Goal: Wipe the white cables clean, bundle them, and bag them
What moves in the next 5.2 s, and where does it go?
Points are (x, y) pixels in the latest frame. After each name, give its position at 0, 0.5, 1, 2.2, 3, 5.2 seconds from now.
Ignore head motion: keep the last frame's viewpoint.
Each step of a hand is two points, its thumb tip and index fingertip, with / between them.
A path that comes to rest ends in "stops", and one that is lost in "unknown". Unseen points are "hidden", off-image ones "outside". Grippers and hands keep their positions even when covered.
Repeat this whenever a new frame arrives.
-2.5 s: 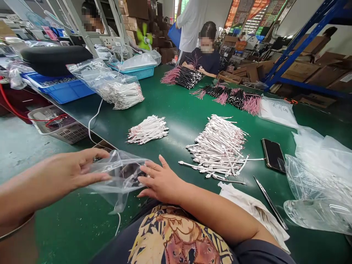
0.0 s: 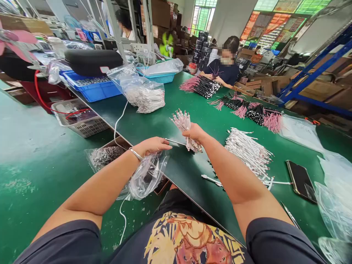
clear plastic zip bag: (146, 176) (163, 185) (164, 184) (158, 185) (156, 188) (223, 135)
small bundle of white cables: (186, 132) (178, 142) (182, 140) (188, 138) (196, 135) hidden
left hand: (173, 148)/(171, 145) (174, 141)/(176, 146) (183, 148)/(180, 147) (184, 155)/(183, 151) (179, 147)/(174, 139) (195, 140)/(197, 134)
right hand: (183, 135)/(182, 129) (174, 146)/(175, 143) (177, 143)/(176, 137) (179, 133)/(182, 131) (193, 128)/(194, 126) unknown

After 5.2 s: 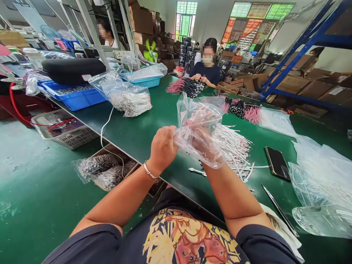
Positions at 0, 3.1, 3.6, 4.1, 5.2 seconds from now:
clear plastic zip bag: (199, 128) (162, 128) (164, 127) (165, 128) (169, 131)
left hand: (175, 136)/(176, 130) (175, 123)/(175, 119) (179, 131)/(176, 125) (180, 131)/(172, 124) (162, 113)/(160, 112)

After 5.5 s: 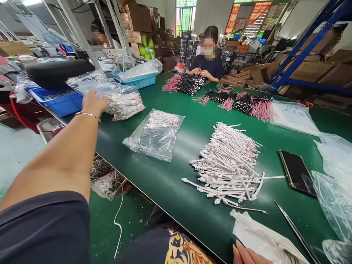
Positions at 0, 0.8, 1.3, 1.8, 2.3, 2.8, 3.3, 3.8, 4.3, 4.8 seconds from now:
single white cable: (247, 209) (247, 209) (247, 209) (243, 199) (240, 190) (237, 181) (246, 180) (245, 177) (241, 177) (254, 183)

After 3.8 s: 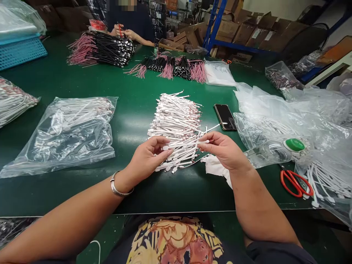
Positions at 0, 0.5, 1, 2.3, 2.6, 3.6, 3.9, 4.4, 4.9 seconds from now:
single white cable: (184, 144) (182, 146) (192, 146) (178, 193) (179, 194) (180, 188) (182, 188) (170, 199) (75, 164)
metal tweezers: hidden hidden hidden (194, 167) (194, 166) (193, 166) (196, 163) (225, 165) (236, 171)
left hand: (173, 152)/(170, 143) (169, 143)/(170, 150) (182, 170)/(180, 172) (176, 161)/(178, 160) (176, 163)/(178, 161) (178, 164)/(179, 162) (180, 167)/(181, 166) (145, 196)/(147, 200) (50, 174)/(50, 165)
right hand: (201, 145)/(200, 141) (203, 139)/(202, 144) (207, 135)/(204, 131) (187, 174)/(178, 156) (186, 173)/(177, 157) (187, 172)/(178, 159) (196, 169)/(188, 157) (226, 171)/(227, 170) (214, 184)/(213, 182)

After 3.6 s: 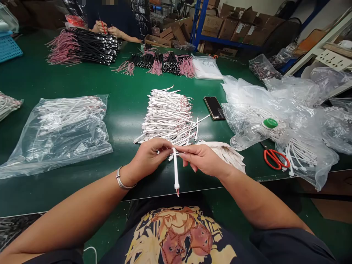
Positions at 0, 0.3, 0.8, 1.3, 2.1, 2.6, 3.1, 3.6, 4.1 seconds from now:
clear plastic zip bag: (63, 134) (63, 134) (63, 134) (63, 134) (62, 135) (58, 137) (61, 138) (56, 137) (58, 140)
single white cable: (176, 170) (178, 170) (168, 183) (72, 161) (81, 154) hidden hidden hidden hidden
metal tweezers: (187, 152) (190, 150) (216, 151) (226, 155) stops
left hand: (172, 150)/(174, 149) (174, 153)/(175, 153) (145, 182)/(146, 186) (48, 171)/(46, 164) (57, 162)/(55, 162) (72, 154)/(69, 150) (52, 156)/(55, 153) (60, 155)/(63, 151) outside
right hand: (181, 155)/(173, 147) (189, 153)/(182, 144) (216, 154)/(217, 154) (206, 166)/(206, 165) (206, 167)/(205, 166) (91, 160)/(92, 146) (92, 145)/(94, 145) (90, 150)/(90, 149) (98, 151)/(98, 152)

